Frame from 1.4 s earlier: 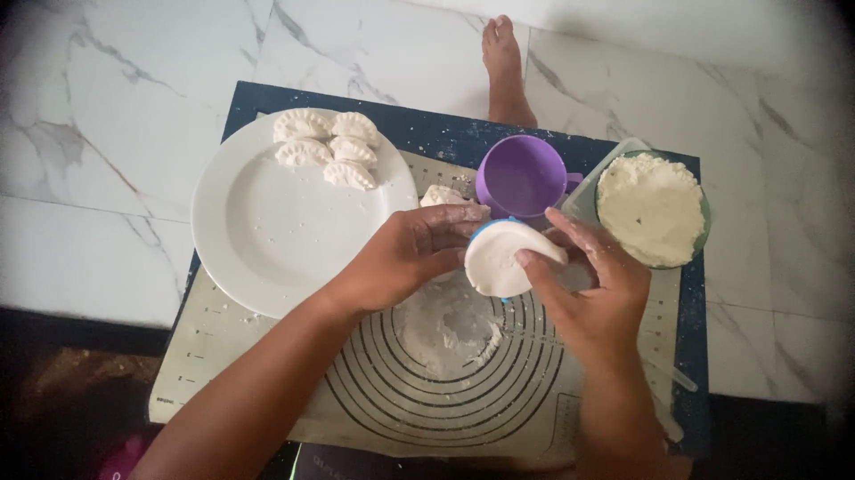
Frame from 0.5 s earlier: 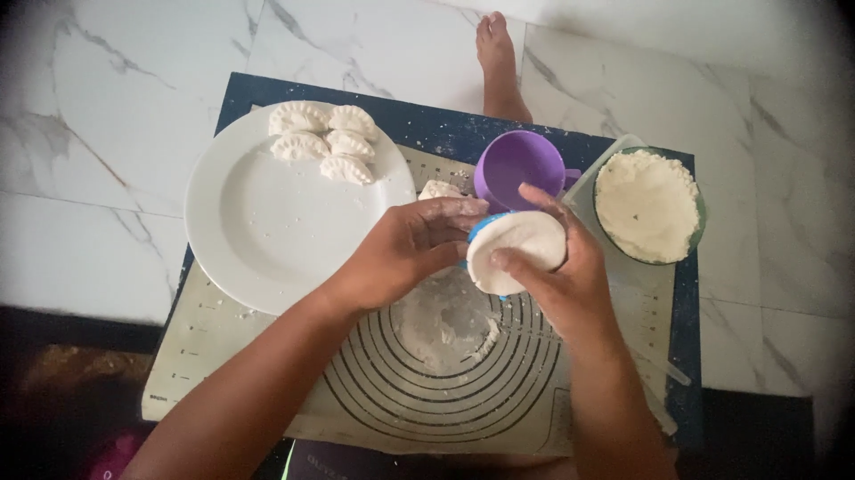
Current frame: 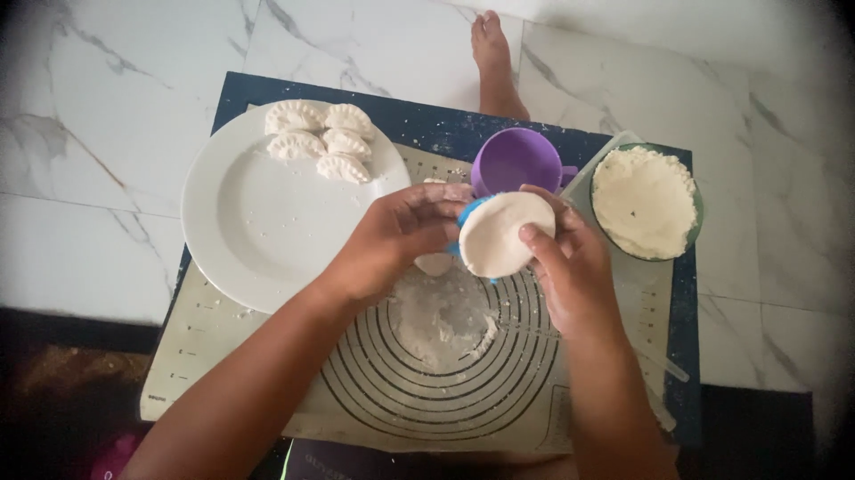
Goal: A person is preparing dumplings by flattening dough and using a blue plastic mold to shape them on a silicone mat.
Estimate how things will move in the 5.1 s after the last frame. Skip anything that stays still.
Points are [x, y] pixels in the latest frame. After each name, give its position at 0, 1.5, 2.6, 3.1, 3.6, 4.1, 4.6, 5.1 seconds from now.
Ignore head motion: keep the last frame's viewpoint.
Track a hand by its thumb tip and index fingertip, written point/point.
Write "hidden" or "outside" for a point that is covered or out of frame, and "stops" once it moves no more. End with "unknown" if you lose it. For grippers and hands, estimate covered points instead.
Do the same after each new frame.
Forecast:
blue plastic dumpling mold: [484, 233] [466, 238] [478, 250] [433, 194] [468, 235] [473, 258] [469, 252] [466, 244]
white dumpling dough: [506, 233] [484, 230] [470, 249] [439, 191] [474, 233] hidden hidden hidden
scrap of excess dough: hidden hidden [509, 247] [518, 226] hidden hidden hidden hidden
left hand: [454, 230]/[467, 192] [469, 260]/[473, 214] [484, 270]/[484, 227] [439, 216]/[436, 174] [462, 234]/[476, 233] [483, 265]/[487, 251] [480, 251]/[482, 243] [477, 240]/[480, 232]
right hand: [521, 230]/[523, 196] [475, 275]/[483, 223] [482, 279]/[490, 226] [525, 238]/[525, 208] [472, 307]/[521, 200] [448, 301]/[474, 221] [453, 291]/[482, 226] [450, 282]/[482, 227]

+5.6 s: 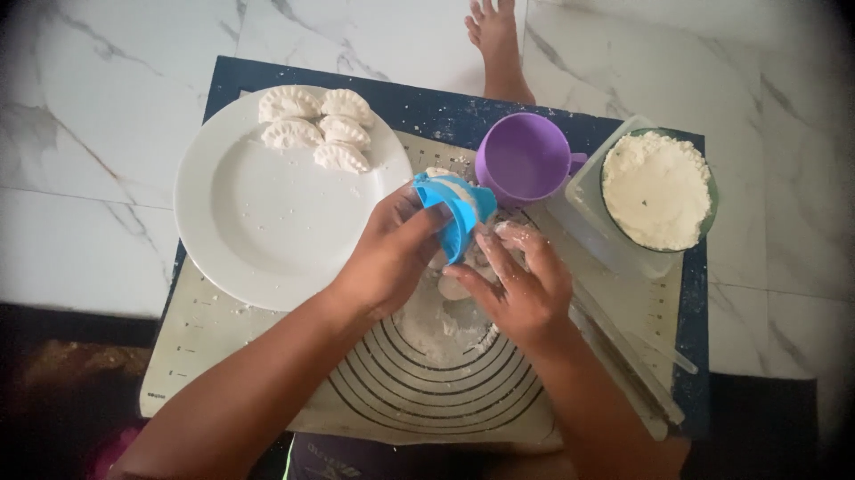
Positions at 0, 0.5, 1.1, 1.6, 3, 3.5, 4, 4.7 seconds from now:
blue plastic dumpling mold: [454, 211] [468, 227] [492, 207] [476, 205] [487, 209] [392, 119] [272, 73] [130, 55]
white dumpling dough: [458, 195] [473, 220] [495, 207] [502, 206] [521, 208] [520, 205] [506, 238] [309, 175]
left hand: [453, 208]/[463, 203] [459, 236]/[476, 212] [480, 248]/[469, 227] [443, 204]/[459, 203] [470, 247]/[467, 223] [368, 144]/[362, 142] [231, 101]/[244, 95] [96, 92]/[116, 76]
right hand: [451, 266]/[479, 234] [489, 253]/[499, 201] [493, 237]/[504, 222] [534, 213]/[513, 185] [503, 217]/[525, 183] [530, 221]/[533, 176] [510, 239]/[507, 211] [332, 183]/[313, 160]

